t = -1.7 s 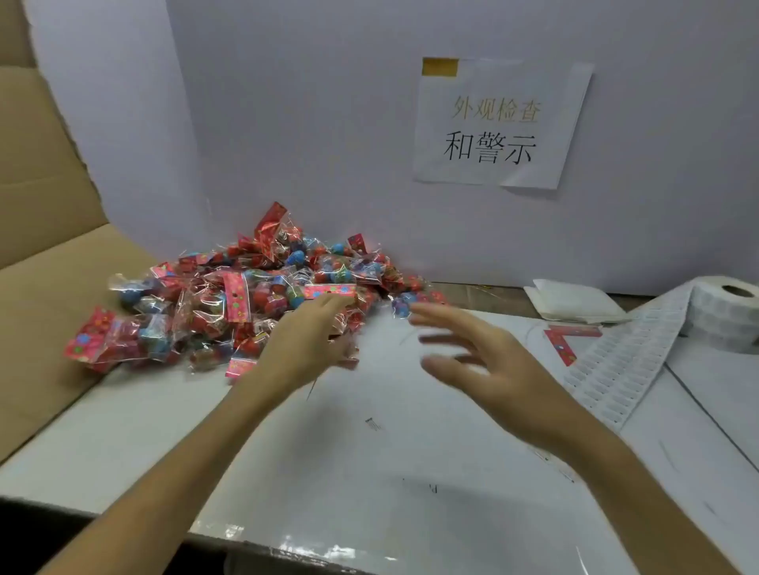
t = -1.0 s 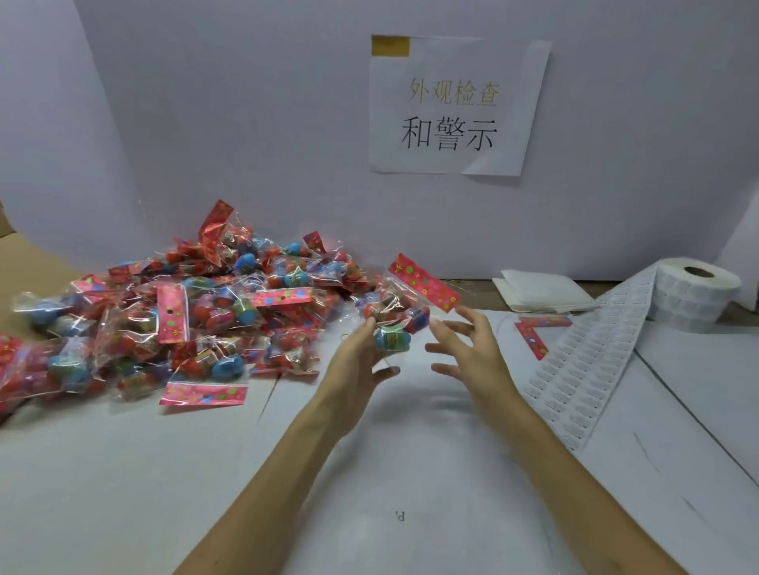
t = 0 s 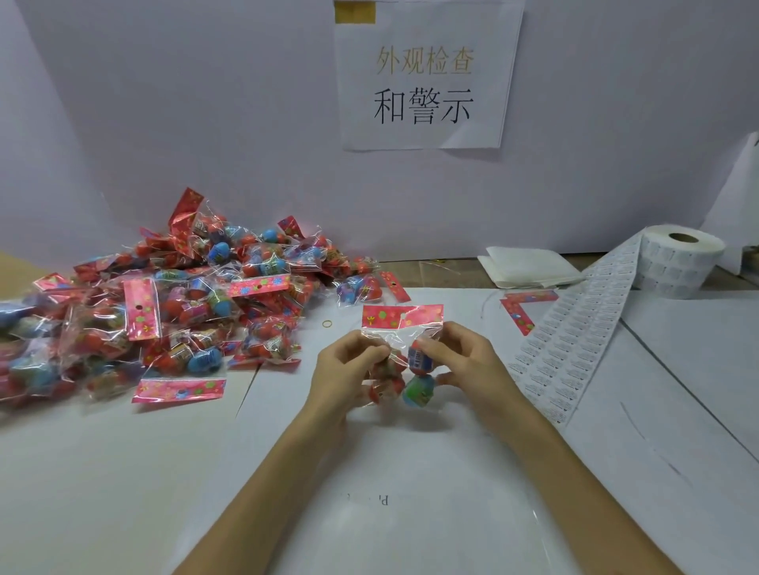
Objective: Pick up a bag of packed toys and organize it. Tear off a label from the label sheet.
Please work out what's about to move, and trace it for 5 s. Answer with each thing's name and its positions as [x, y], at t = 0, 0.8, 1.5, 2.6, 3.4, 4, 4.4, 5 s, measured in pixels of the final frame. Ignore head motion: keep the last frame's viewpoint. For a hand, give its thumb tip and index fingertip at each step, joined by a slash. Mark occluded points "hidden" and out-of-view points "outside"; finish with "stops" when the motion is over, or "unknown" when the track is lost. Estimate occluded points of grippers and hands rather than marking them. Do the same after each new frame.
clear bag of red, blue and green toy eggs with red header: [401, 359] [408, 359] [396, 323] [409, 352] [396, 368] [374, 344] stops
long white strip of labels: [580, 333] [580, 333] [580, 333] [580, 333] [565, 341] [564, 331] [558, 345] [563, 355]
left hand: [387, 350]/[390, 354] [413, 357]/[408, 352] [418, 346]/[409, 323] [401, 346]/[400, 340] [388, 346]/[388, 342] [410, 364]/[413, 361] [433, 382]/[437, 386] [479, 417]/[467, 412]
right hand: [417, 338]/[416, 341] [424, 335]/[424, 341] [408, 349]/[410, 324] [428, 326]/[417, 340] [460, 389]/[462, 382] [456, 374]/[447, 357] [441, 369]/[425, 369] [493, 333]/[482, 332]

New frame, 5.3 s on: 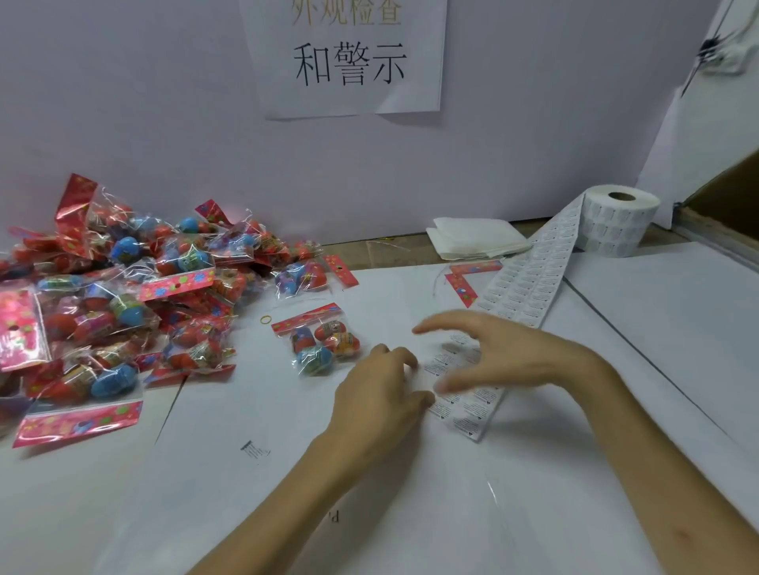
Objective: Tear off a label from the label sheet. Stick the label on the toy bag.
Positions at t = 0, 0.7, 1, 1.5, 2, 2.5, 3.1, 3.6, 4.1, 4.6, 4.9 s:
clear bag of red, blue and green toy eggs with red header: [319, 340] [319, 340] [319, 340] [319, 340] [319, 340] [319, 340] [319, 340] [319, 340] [333, 335] [385, 295] [387, 302]
long white strip of labels: [512, 308] [511, 291] stops
small white printed label: hidden hidden hidden hidden [429, 350] [443, 319] [440, 325] [434, 326] [458, 317] [465, 301] [463, 290]
left hand: [434, 390]/[417, 359] [426, 341]/[437, 347] [423, 326]/[442, 346] [420, 326]/[436, 345] [418, 328]/[434, 346] [423, 313]/[435, 329] [437, 329]/[443, 331] [421, 318]/[427, 320] [371, 352]/[347, 322] [365, 270]/[390, 287] [372, 289]/[383, 292]
right hand: [432, 386]/[410, 335] [437, 363]/[432, 321] [440, 354]/[434, 333] [438, 345]/[430, 336] [452, 362]/[427, 353] [470, 319]/[446, 309] [442, 325]/[444, 324] [440, 327]/[441, 331] [467, 311]/[463, 318] [474, 306]/[470, 300] [469, 306]/[468, 292]

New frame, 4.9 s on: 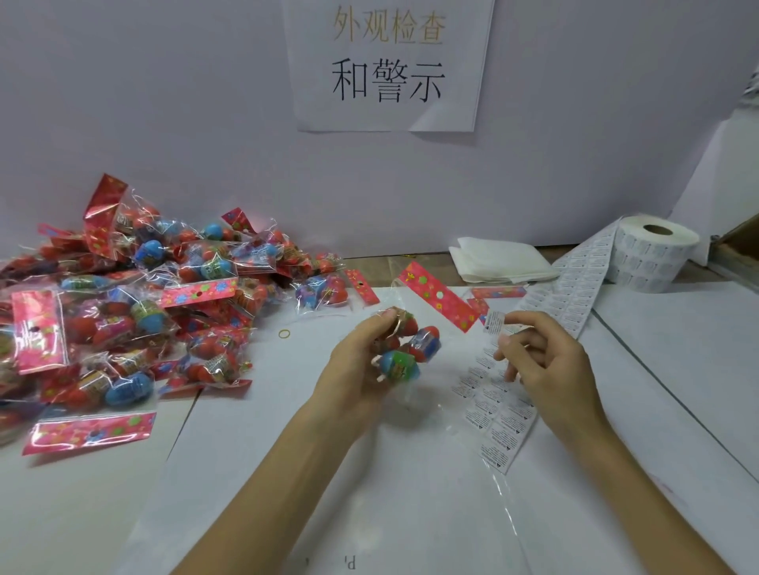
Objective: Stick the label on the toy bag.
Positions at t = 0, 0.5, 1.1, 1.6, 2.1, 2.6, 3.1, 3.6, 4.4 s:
clear bag of red, blue and green toy eggs with red header: [417, 331] [449, 331] [423, 339] [399, 323] [389, 331] [391, 332] [394, 331] [400, 335] [407, 333]
small white printed label: [495, 321] hidden hidden [471, 318] [438, 332] [438, 334] [441, 339] [441, 344] [447, 355]
left hand: [400, 314]/[410, 317] [428, 324]/[424, 316] [441, 348]/[431, 343] [433, 340]/[430, 324] [419, 337]/[420, 323] [421, 341]/[422, 329] [425, 343]/[426, 329] [425, 343]/[430, 333] [443, 358]/[444, 338]
right hand: [499, 339]/[501, 325] [467, 330]/[479, 314] [446, 320]/[465, 291] [472, 312]/[473, 315] [443, 329]/[443, 331] [439, 332]/[444, 334] [441, 333]/[452, 338] [450, 318]/[452, 321] [449, 337]/[445, 334]

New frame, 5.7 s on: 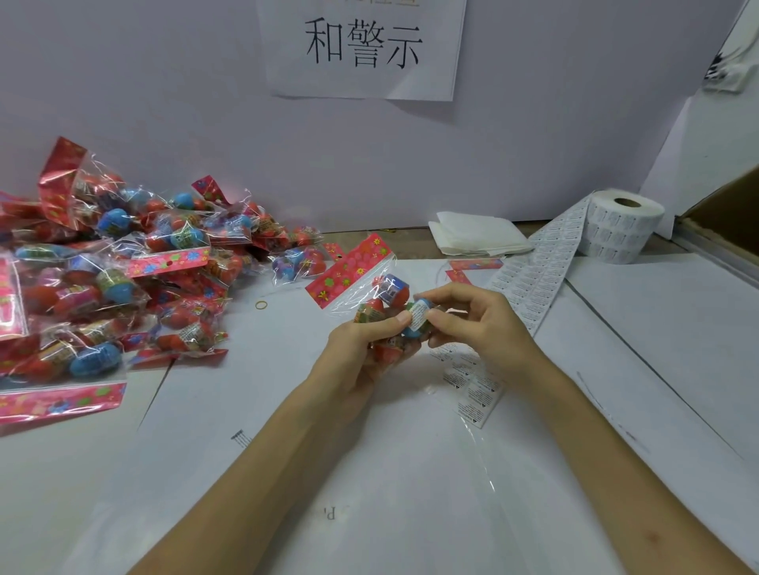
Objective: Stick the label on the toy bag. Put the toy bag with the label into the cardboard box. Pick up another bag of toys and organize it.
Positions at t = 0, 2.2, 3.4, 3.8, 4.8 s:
clear bag of red, blue and green toy eggs with red header: [379, 302] [757, 168] hidden hidden hidden
clear bag of red and blue toy eggs with red header: [299, 264] [299, 264] [313, 265] [348, 247] [393, 304]
left hand: [410, 314]/[417, 306] [374, 322]/[395, 322] [384, 343]/[387, 327] [382, 303]/[386, 293] [390, 298]/[384, 287]
right hand: [428, 314]/[417, 304] [726, 182]/[708, 184] [279, 289]/[293, 252] [342, 229]/[335, 219] [396, 310]/[401, 302]

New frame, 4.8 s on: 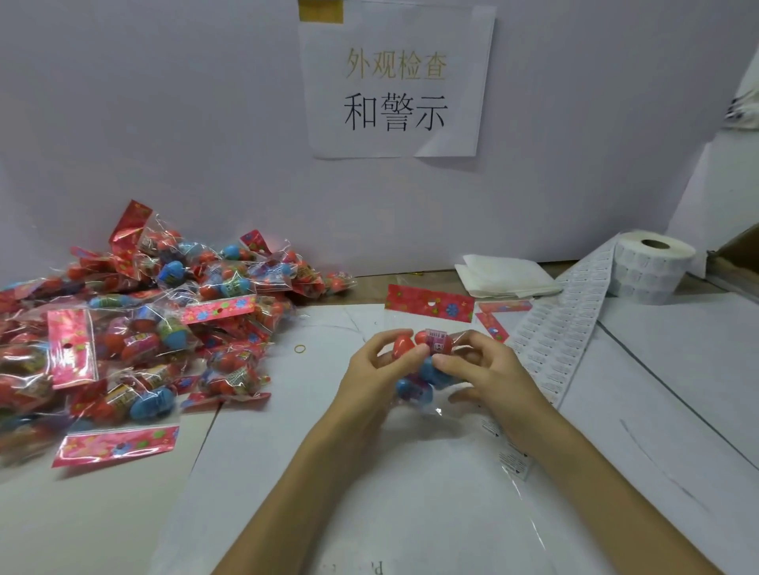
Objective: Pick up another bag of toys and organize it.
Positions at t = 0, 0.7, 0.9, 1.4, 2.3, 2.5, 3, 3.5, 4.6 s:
clear bag of red and blue toy eggs with red header: [425, 347] [452, 358] [451, 353] [443, 365] [447, 383] [446, 380] [454, 384] [442, 374] [398, 362]
left hand: [428, 346]/[419, 334] [459, 397]/[448, 357] [445, 370]/[441, 353] [437, 376]/[433, 357] [424, 353]/[439, 360] [418, 350]/[435, 351] [421, 356]/[436, 356] [403, 343]/[419, 338] [403, 348]/[357, 313]
right hand: [433, 357]/[436, 349] [442, 371]/[443, 356] [441, 361]/[442, 349] [439, 376]/[448, 333] [443, 347]/[449, 337] [435, 360]/[435, 357] [439, 362]/[445, 357] [438, 364]/[442, 363] [486, 416]/[455, 387]

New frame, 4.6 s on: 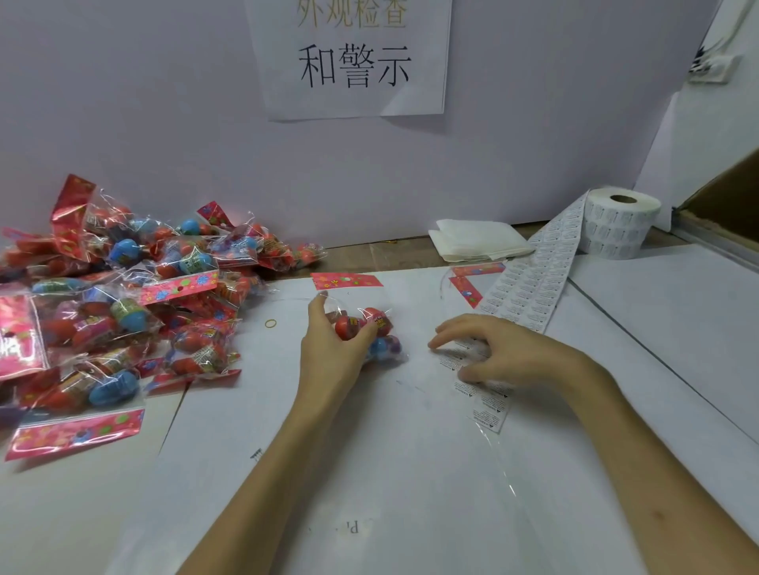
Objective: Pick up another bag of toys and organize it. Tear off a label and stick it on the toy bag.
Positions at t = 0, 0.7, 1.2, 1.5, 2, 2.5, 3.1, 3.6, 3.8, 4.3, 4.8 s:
long white strip of labels: [524, 302] [518, 299] [526, 287] [519, 289] [521, 286] [524, 286] [522, 285] [521, 292] stops
small white printed label: hidden hidden hidden hidden hidden [425, 334] [438, 337] [425, 326] [418, 324] [433, 300] [425, 291]
left hand: [374, 315]/[326, 283] [367, 317]/[372, 301] [403, 317]/[399, 329] [421, 327]/[432, 340] [413, 333]/[432, 339] [411, 331]/[429, 337] [421, 351]/[412, 325] [424, 318]/[428, 326] [416, 319]/[419, 330] [364, 309]/[346, 289] [359, 318]/[351, 314]
right hand: [459, 376]/[429, 350] [434, 394]/[417, 342] [433, 336]/[427, 322] [424, 360]/[413, 336] [424, 342]/[426, 331] [424, 344]/[431, 332] [451, 282]/[438, 325] [455, 271]/[427, 308] [441, 291]/[428, 291] [437, 299]/[437, 296] [403, 336]/[419, 285]

